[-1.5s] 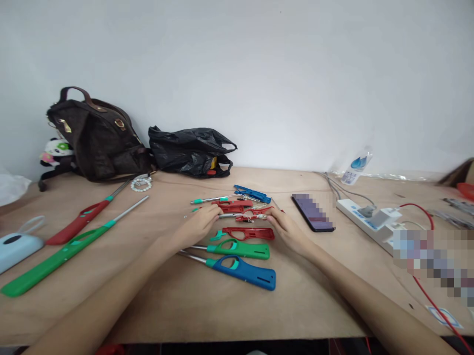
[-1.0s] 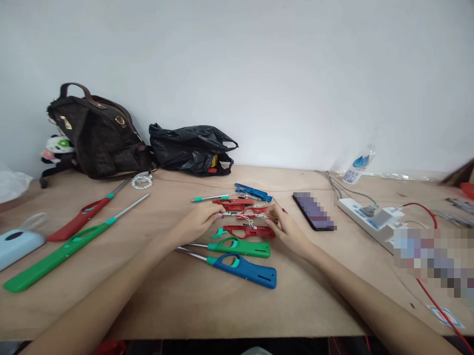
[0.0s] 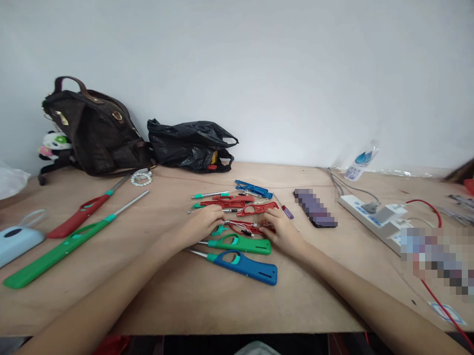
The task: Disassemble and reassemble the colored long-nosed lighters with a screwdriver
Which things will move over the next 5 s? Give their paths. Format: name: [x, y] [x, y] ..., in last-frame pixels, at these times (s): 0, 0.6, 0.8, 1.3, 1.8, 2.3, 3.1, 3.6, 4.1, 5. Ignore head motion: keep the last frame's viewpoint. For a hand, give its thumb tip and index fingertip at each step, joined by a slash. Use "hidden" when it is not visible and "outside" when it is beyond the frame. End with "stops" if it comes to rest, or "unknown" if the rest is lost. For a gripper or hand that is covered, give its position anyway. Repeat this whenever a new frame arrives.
left hand: [222, 218]/[223, 225] [224, 222]/[225, 227] [223, 223]/[225, 228] [221, 222]/[224, 228] [221, 225]/[224, 227] [223, 224]/[225, 226] [223, 225]/[224, 227] [224, 223]/[226, 227] [222, 224]/[226, 226] [234, 221]/[237, 223]
right hand: [261, 226]/[261, 228] [262, 228]/[261, 230] [261, 228]/[262, 230] [261, 227]/[262, 231] [261, 227]/[261, 230] [260, 226]/[257, 224] [252, 217]/[247, 219] [249, 216]/[246, 218] [250, 222]/[250, 224] [247, 235]/[244, 229]

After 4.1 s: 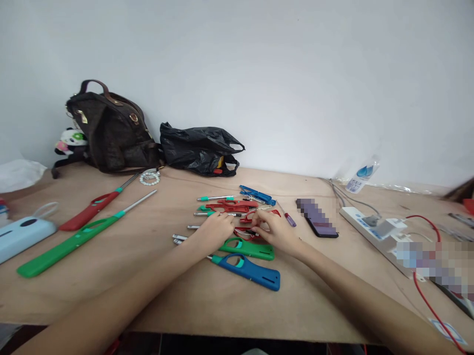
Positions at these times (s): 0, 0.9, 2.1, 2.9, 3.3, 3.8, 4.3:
left hand: [227, 227]/[230, 229] [239, 225]/[241, 227] [236, 229]/[247, 226] [238, 228]/[247, 230] [240, 226]/[241, 229] stops
right hand: [255, 226]/[255, 228] [251, 240]/[248, 234] [252, 242]/[250, 232] [251, 242]/[253, 231] [253, 243]/[255, 240] [256, 236]/[258, 238] [261, 230]/[259, 233]

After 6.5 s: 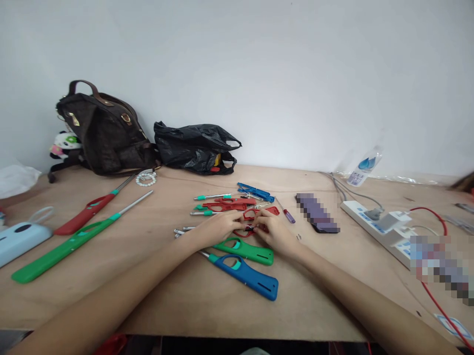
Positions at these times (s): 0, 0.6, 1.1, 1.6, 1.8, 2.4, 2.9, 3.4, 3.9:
left hand: [241, 229]/[249, 231] [241, 225]/[249, 230] [239, 227]/[251, 229] [236, 225]/[248, 227] [235, 226]/[248, 229] [231, 229]/[247, 232] [236, 226]/[249, 234] stops

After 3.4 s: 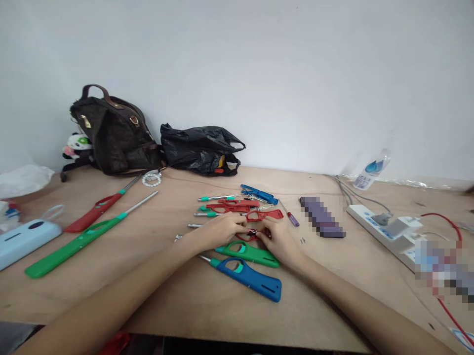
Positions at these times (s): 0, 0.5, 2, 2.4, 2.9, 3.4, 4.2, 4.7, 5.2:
left hand: [243, 232]/[252, 234] [240, 229]/[252, 233] [240, 232]/[250, 234] [237, 226]/[247, 234] [235, 226]/[244, 227] [238, 230]/[250, 230] [243, 229]/[247, 233] stops

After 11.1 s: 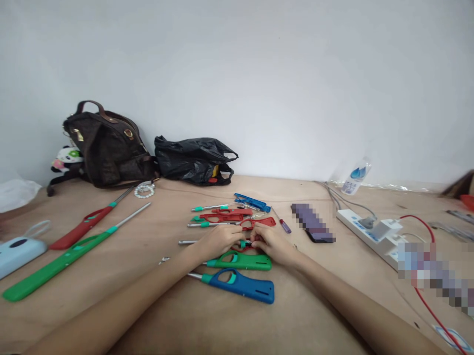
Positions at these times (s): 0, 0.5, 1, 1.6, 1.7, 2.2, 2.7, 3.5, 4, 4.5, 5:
lighter inner mechanism with metal tube and wires: [248, 242] [248, 243] [246, 242] [235, 236] [236, 236] [236, 238] [236, 238] hidden hidden hidden hidden
red lighter casing half (cover): [258, 223] [258, 223] [258, 223] [258, 223] [258, 223] [256, 224] [260, 213] [249, 237] stops
left hand: [238, 240]/[246, 240] [240, 241]/[237, 246] [235, 244]/[244, 248] [227, 227]/[233, 232] [227, 226]/[233, 232] [226, 226]/[231, 230] [229, 222]/[238, 207] [229, 233]/[233, 233] [229, 233]/[232, 236] [228, 235]/[229, 238] [223, 229]/[232, 233]
right hand: [256, 243]/[254, 245] [256, 245]/[255, 248] [254, 242]/[254, 249] [254, 246]/[252, 248] [252, 245]/[251, 246] [268, 225]/[265, 228] [263, 220]/[264, 215] [255, 247]/[255, 235] [255, 249]/[253, 238] [255, 243]/[255, 239] [257, 244]/[256, 239]

